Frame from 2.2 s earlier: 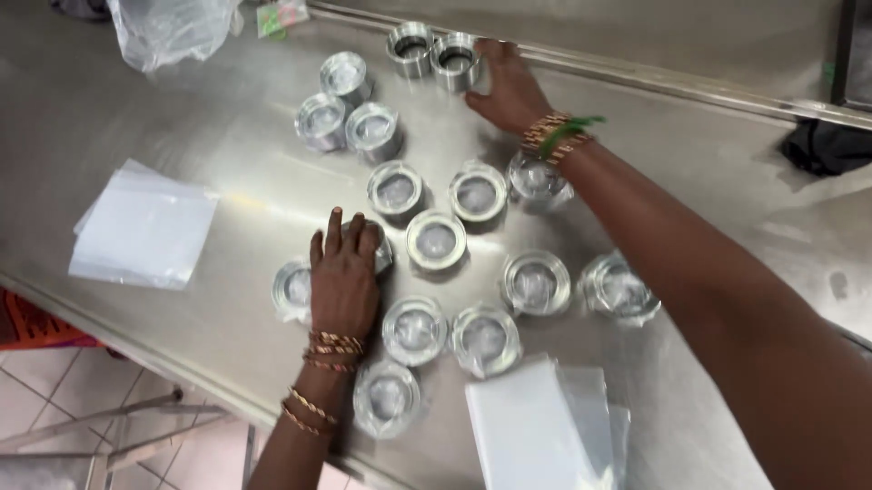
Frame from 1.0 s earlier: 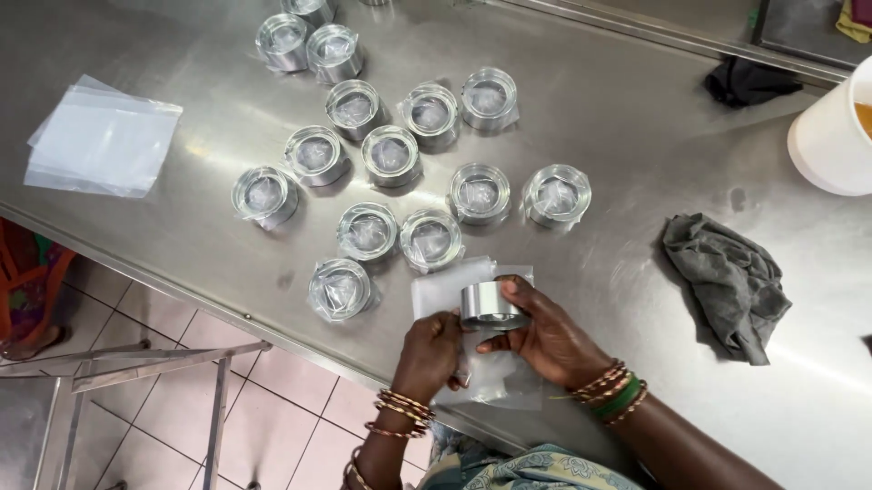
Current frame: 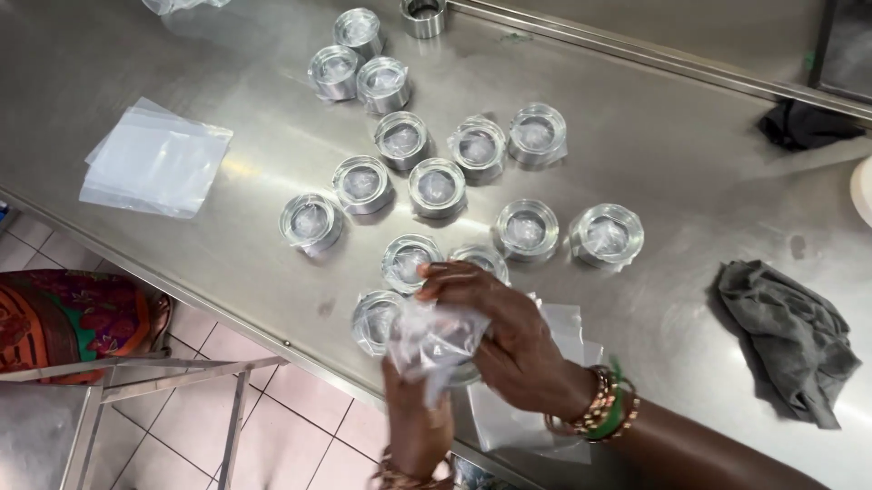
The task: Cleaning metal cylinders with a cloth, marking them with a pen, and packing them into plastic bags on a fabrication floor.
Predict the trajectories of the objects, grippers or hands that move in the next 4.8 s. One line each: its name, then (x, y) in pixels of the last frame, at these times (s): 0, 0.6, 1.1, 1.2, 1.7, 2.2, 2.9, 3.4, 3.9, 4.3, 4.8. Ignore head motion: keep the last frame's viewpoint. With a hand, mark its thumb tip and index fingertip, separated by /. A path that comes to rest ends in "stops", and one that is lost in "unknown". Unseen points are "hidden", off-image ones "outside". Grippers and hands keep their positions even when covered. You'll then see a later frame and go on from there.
steel cylinder: (443, 347) (326, 288) (314, 268) (314, 268) (314, 268) (314, 268) (314, 268) hidden hidden hidden hidden
steel cylinder: (424, 15) (424, 15) (433, 44) (458, 48) (573, 315) (526, 343) (540, 358) (500, 356) (585, 454) (505, 361) (514, 360)
clear plastic bag: (433, 340) (324, 280) (315, 270) (315, 270) (315, 270) (315, 270) (315, 270) hidden hidden hidden hidden
clear plastic bag: (518, 408) (518, 408) (518, 408) (518, 408) (493, 350) (510, 372) (517, 372) (472, 362) (560, 446) (502, 363) (514, 360)
grey cloth: (788, 338) (788, 338) (788, 338) (788, 338) (788, 338) (788, 338) (788, 338) (788, 338) (788, 338) (743, 298) (656, 244)
left hand: (426, 332)/(430, 298) (325, 317)/(318, 269) unknown
right hand: (462, 313)/(446, 286) (434, 73)/(439, 25) (424, 68)/(440, 15) (447, 62)/(460, 25) (605, 286)/(546, 276) (513, 346)/(524, 326) (526, 339)/(524, 323) (544, 402)/(543, 317) (549, 475)/(524, 413) (754, 348)/(789, 288) (672, 264)/(675, 232)

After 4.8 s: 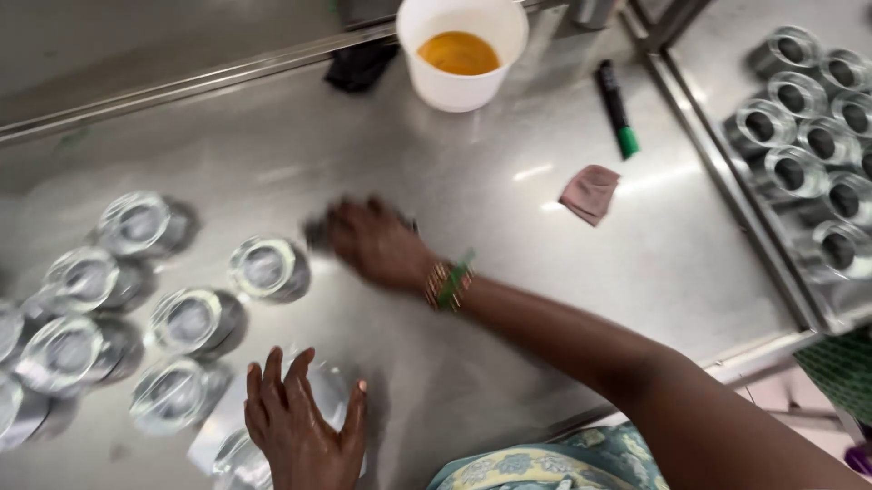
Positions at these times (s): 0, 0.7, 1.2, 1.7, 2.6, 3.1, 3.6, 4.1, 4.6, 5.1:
grey cloth: (347, 229) (394, 159) stops
bunch of four steel cylinders: hidden (796, 110) (778, 99) (624, 254) (555, 264) (463, 260) (442, 248) (446, 248) (428, 269) (428, 269)
bunch of four steel cylinders: hidden outside outside outside (842, 163) (608, 281) (576, 283) (576, 283) (600, 277) (558, 275)
bunch of three steel cylinders: hidden outside outside outside outside outside outside (854, 60) (752, 170) (632, 190)
steel cylinder: hidden hidden hidden (542, 297) (477, 294) hidden hidden hidden (388, 305) (388, 305)
steel cylinder: hidden hidden hidden (593, 217) (535, 221) (427, 230) (412, 235) (419, 234) (405, 242) (405, 242)
left hand: (358, 388)/(303, 354) (648, 213)/(641, 167) (601, 121)/(562, 75) (633, 180)/(590, 156) (625, 263)/(591, 249) (529, 243)/(489, 235) (505, 252)/(473, 235) (516, 245)/(481, 233) (681, 302)/(648, 240) (624, 292)/(611, 256)
right hand: (337, 255)/(320, 229) (794, 153)/(796, 81) (770, 129)/(751, 100) (653, 269)/(604, 259) (828, 179)/(822, 152) (660, 279)/(626, 270) (820, 86)/(869, 37) (805, 86)/(829, 51) (758, 193)/(729, 173) (806, 182)/(784, 129)

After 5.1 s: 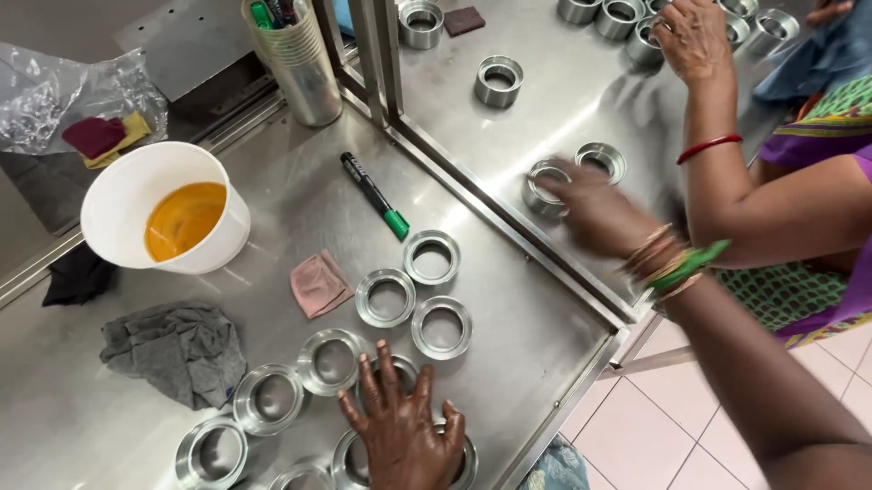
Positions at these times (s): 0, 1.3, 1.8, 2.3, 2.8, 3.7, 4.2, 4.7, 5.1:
black marker pen: (375, 195) (375, 195) (375, 195) (375, 195) (342, 252) (238, 435) (264, 360) (297, 347) (301, 330)
green marker cap: (396, 223) (396, 223) (396, 223) (396, 223) (356, 335) outside outside outside outside
bunch of four steel cylinders: (384, 415) (371, 442) stops
bunch of three steel cylinders: (579, 184) (488, 122) (549, 271) (480, 360) stops
left hand: (449, 408)/(430, 364) (435, 405)/(410, 368) (441, 416)/(413, 370) outside outside outside outside outside outside
right hand: (556, 224)/(520, 183) (520, 125)/(477, 118) (587, 291)/(542, 280) (446, 269)/(434, 250) unknown

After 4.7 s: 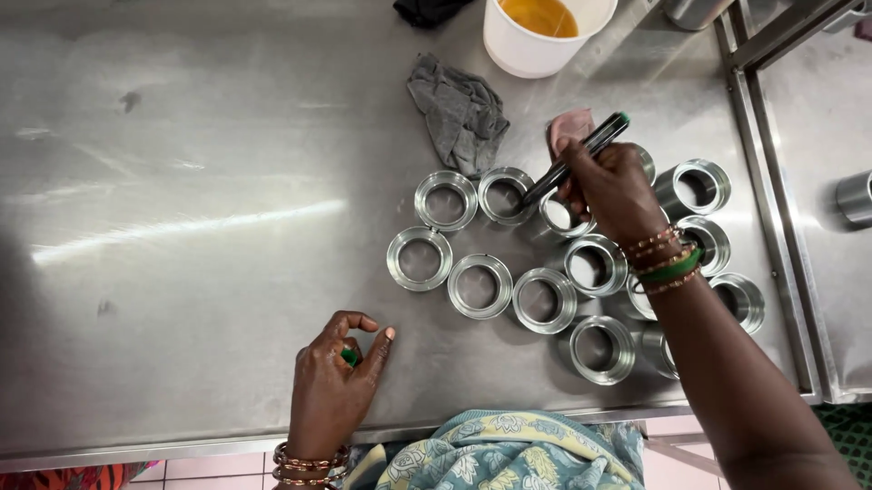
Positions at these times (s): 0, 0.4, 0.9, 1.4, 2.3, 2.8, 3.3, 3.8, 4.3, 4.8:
black marker pen: (575, 161) (575, 154) (602, 222) (626, 249) (719, 163) (743, 172) (760, 150) (788, 139) (748, 219) (666, 287)
green marker cap: (350, 357) (352, 351) (371, 339) (381, 343) (371, 345) (384, 340) (383, 335) (381, 336) (386, 347) (390, 356)
left hand: (391, 335)/(375, 332) (393, 333)/(374, 330) (410, 322)/(391, 319) (421, 331)/(402, 329) (416, 322)/(397, 324) (431, 321)/(408, 321) (428, 318)/(410, 319) (425, 321)/(405, 322) (444, 328)/(420, 331) (450, 343)/(429, 342)
right hand: (565, 143)/(559, 179) (564, 147)/(563, 183) (591, 209)/(593, 249) (635, 228)/(626, 264) (722, 137)/(708, 172) (739, 158)/(724, 188) (786, 123)/(765, 151) (811, 121)/(796, 147) (756, 198)/(739, 229) (675, 273)/(671, 316)

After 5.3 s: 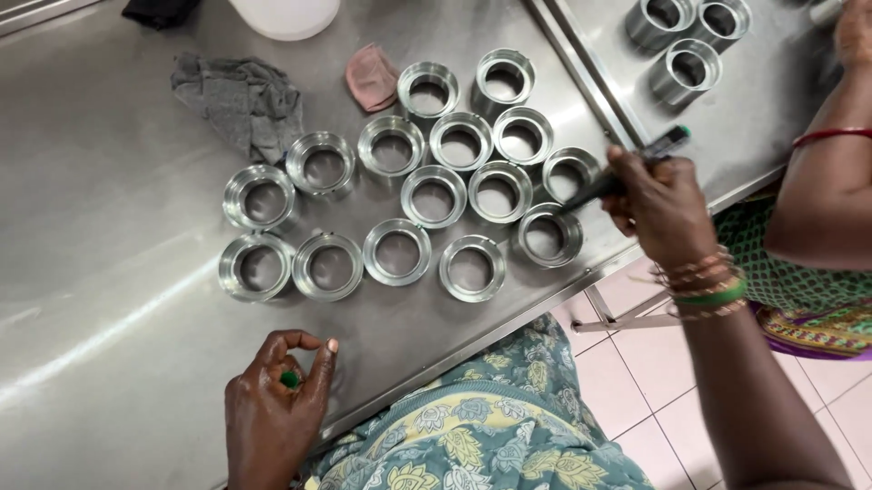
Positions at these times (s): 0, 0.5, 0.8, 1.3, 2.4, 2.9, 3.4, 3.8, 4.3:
small pink cloth: (372, 78) (372, 78) (372, 78) (372, 78) (413, 86) outside outside (292, 246) (262, 321)
black marker pen: (624, 169) (582, 187) (565, 182) (423, 265) outside stops
green marker cap: (290, 378) (270, 390) (324, 343) (375, 310) (498, 36) stops
steel cylinder: (256, 267) (256, 267) (256, 267) (256, 267) (273, 266) (278, 283) (246, 282) (188, 311) (192, 356)
left hand: (332, 344)/(315, 349) (327, 339)/(305, 350) (296, 307)/(348, 273) (271, 334)/(337, 279) (316, 300)/(248, 215) (319, 308)/(253, 242) (285, 308)/(219, 262) (255, 331)/(229, 282) (215, 341)/(182, 297)
right hand: (606, 154)/(598, 188) (595, 149)/(596, 190) (567, 145)/(556, 185) (346, 294)/(355, 302) (418, 72)/(414, 41) outside outside (266, 243)/(242, 250) (205, 300)/(194, 291)

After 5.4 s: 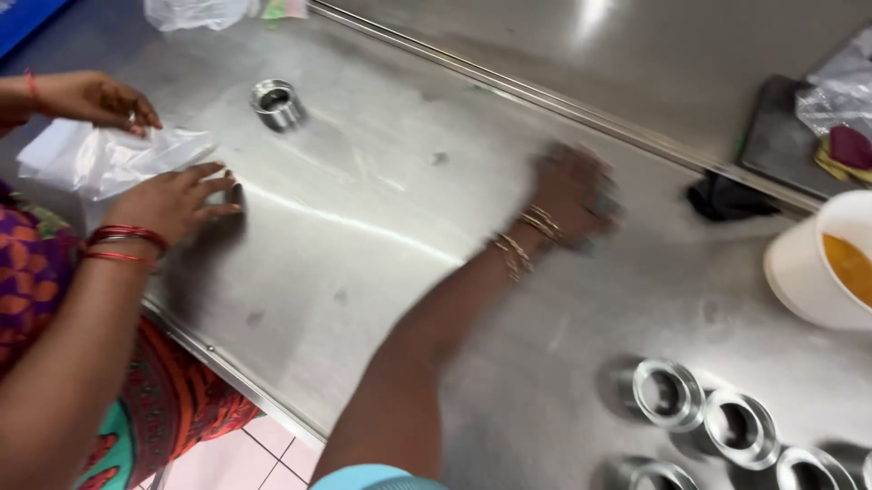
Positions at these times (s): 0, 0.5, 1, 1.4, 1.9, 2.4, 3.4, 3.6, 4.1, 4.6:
grey cloth: (583, 201) (311, 153) (378, 240) (268, 272) (484, 258) (209, 290) (367, 122) (400, 134) stops
small pink cloth: hidden hidden (785, 393) (827, 439) (816, 425) outside outside (841, 465) (697, 441) (646, 416)
steel cylinder: (666, 392) (666, 392) (666, 392) (666, 392) (666, 392) (666, 392) (666, 392) (666, 392) (664, 423) (500, 364)
left hand: (611, 225)/(598, 163) (350, 158)/(302, 130) (433, 236)/(378, 208) (346, 262)/(290, 238) (544, 248)/(490, 192) (262, 275)/(191, 264) (388, 125)/(393, 101) (550, 329)/(578, 273) (656, 472)/(697, 462) (512, 394)/(506, 332)

